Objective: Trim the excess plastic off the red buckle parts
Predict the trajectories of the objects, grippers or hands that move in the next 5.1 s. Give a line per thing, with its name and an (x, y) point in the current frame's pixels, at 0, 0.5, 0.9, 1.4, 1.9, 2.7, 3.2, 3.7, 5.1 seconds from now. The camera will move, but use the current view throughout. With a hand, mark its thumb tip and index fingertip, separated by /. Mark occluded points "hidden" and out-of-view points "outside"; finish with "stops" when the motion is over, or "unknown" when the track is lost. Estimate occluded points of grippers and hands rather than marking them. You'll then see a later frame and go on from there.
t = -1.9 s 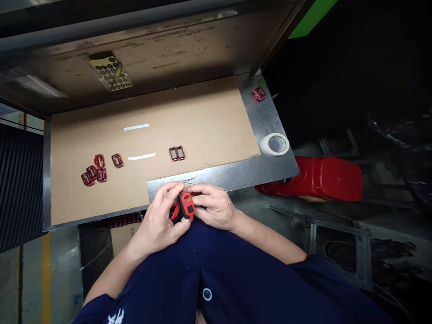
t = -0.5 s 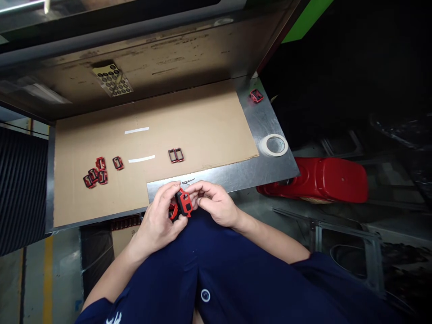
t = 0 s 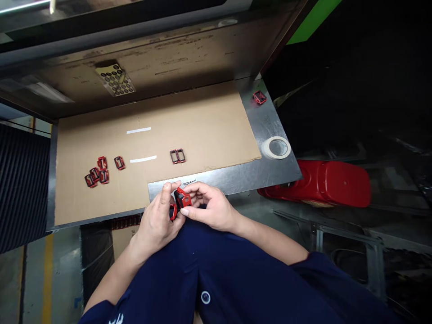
red and black plastic buckle frame: (183, 199) (184, 200) (187, 204) (189, 204) (186, 203) (182, 196) (174, 203) (170, 207) (186, 209)
red and black plastic buckle frame: (173, 210) (172, 212) (170, 211) (168, 215) (166, 212) (168, 206) (162, 211) (158, 217) (171, 216)
small metal clippers: (190, 182) (190, 182) (190, 182) (190, 182) (190, 182) (190, 182) (190, 182) (191, 185) (205, 214)
left hand: (180, 208)/(167, 183) (176, 205)/(167, 198) (179, 207)/(165, 193) (184, 216)/(163, 190) (187, 217)/(171, 180) (185, 210)/(173, 178) (175, 220)/(173, 184) (174, 225)/(165, 184) (183, 221)/(182, 191)
right hand: (181, 213)/(180, 194) (184, 211)/(180, 196) (191, 210)/(182, 200) (194, 206)/(182, 190) (191, 200)/(182, 194) (185, 204)/(180, 195) (190, 192)/(181, 188) (192, 187)/(193, 182) (199, 223)/(196, 221)

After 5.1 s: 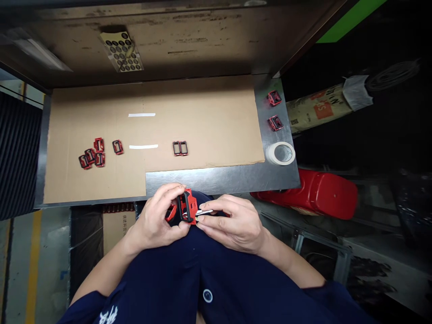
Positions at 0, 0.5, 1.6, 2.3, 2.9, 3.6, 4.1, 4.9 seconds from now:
red and black plastic buckle frame: (188, 206) (189, 207) (173, 208) (181, 203) (135, 190) (133, 184) (131, 178) (131, 178)
red and black plastic buckle frame: (171, 212) (172, 214) (158, 215) (172, 211) hidden hidden hidden (180, 199)
small metal clippers: (206, 212) (205, 217) (189, 179) stops
left hand: (183, 217)/(186, 187) (184, 216)/(188, 187) (181, 220)/(162, 197) (192, 219)/(169, 182) (142, 194)/(133, 184) (142, 179)/(134, 183) (133, 169)/(131, 173) (169, 198)/(177, 177)
right hand: (201, 223)/(199, 221) (201, 223)/(197, 226) (190, 181)/(188, 182) (192, 216)/(188, 211) (187, 194)/(187, 196) (188, 195)/(188, 196) (188, 194)/(188, 193) (178, 219)/(184, 213)

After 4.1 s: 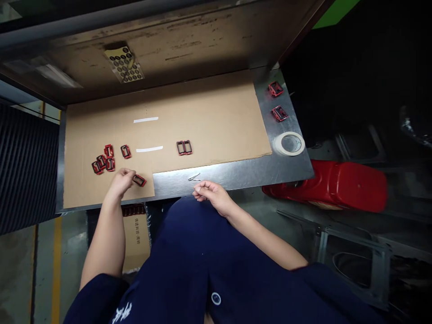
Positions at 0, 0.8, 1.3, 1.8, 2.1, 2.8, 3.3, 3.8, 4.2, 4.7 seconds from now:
red and black plastic buckle frame: hidden (185, 191) (185, 197) (185, 194) (187, 196) (186, 199) (185, 200) (185, 193) (184, 195) (183, 196)
left hand: (140, 170)/(139, 175) (175, 191)/(181, 171) (189, 211)/(185, 172) (190, 207)/(184, 173) (192, 210)/(182, 178) (188, 215)/(178, 177) (184, 217)/(173, 173) (170, 190)/(174, 191) (170, 191)/(182, 184) (188, 213)/(178, 177)
right hand: (194, 189)/(195, 189) (184, 210)/(190, 205) (183, 208)/(187, 209) (186, 213)/(187, 209) (194, 212)/(191, 209) (192, 202)/(187, 195) (186, 201)/(187, 200) (188, 201)/(187, 200) (187, 204)/(184, 204) (187, 203)/(184, 205)

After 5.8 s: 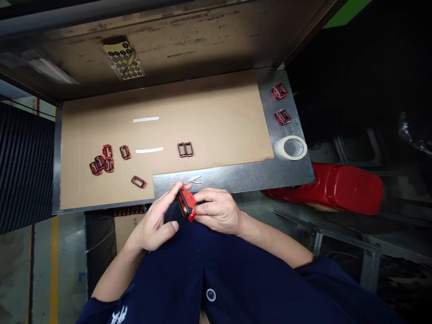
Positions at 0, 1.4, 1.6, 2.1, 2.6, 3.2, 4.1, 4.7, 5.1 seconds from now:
red and black plastic buckle frame: (187, 203) (178, 198) (177, 198) (179, 198) (178, 200) (180, 200) (178, 198) (180, 199) (185, 201)
left hand: (180, 223)/(182, 183) (181, 201)/(169, 191) (182, 202)/(167, 189) (183, 203)/(168, 189) (183, 204)/(168, 188) (186, 207)/(167, 189) (183, 203)/(168, 186) (185, 204)/(170, 187) (189, 207)/(165, 190)
right hand: (189, 213)/(187, 215) (189, 211)/(179, 201) (196, 205)/(179, 204) (194, 206)/(182, 203) (201, 204)/(180, 205) (191, 209)/(184, 195) (200, 207)/(178, 202) (203, 207)/(182, 203) (190, 213)/(185, 187)

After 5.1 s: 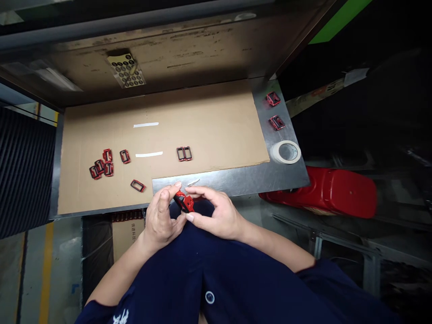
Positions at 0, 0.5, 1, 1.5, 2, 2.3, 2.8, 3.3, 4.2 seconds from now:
left hand: (189, 209)/(166, 191) (189, 213)/(167, 184) (188, 213)/(173, 191) (187, 212)/(174, 198) (187, 212)/(170, 200) (187, 212)/(169, 196) (194, 230)/(167, 189) (192, 225)/(168, 184) (177, 207)/(186, 186)
right hand: (190, 214)/(185, 189) (191, 211)/(180, 196) (191, 210)/(184, 204) (189, 216)/(187, 206) (192, 214)/(185, 203) (191, 213)/(185, 200) (192, 206)/(183, 203) (194, 205)/(185, 200) (182, 211)/(181, 200)

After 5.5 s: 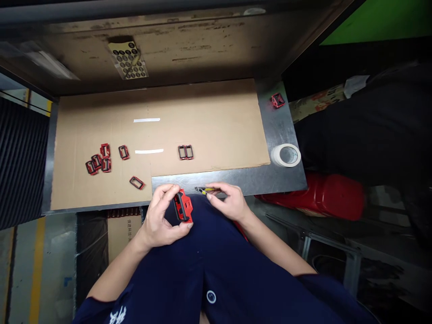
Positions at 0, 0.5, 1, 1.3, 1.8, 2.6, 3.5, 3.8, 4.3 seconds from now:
red and black plastic buckle frame: (184, 206) (188, 208) (190, 210) (190, 211) (190, 209) (191, 209) (176, 209) (177, 211) (180, 216)
small metal clippers: (206, 191) (208, 215) (208, 219) (208, 220) (209, 218) (208, 218) (204, 212) (204, 212) (198, 182)
left hand: (188, 218)/(179, 185) (192, 222)/(184, 186) (195, 225)/(186, 188) (195, 225)/(186, 189) (194, 224)/(187, 188) (197, 224)/(188, 188) (185, 226)/(168, 193) (186, 227)/(169, 197) (189, 229)/(170, 201)
right hand: (207, 195)/(203, 187) (209, 222)/(208, 223) (206, 226)/(207, 229) (206, 227)/(207, 230) (207, 229)/(204, 228) (207, 225)/(202, 225) (209, 222)/(212, 219) (210, 223)/(214, 221) (196, 185)/(197, 185)

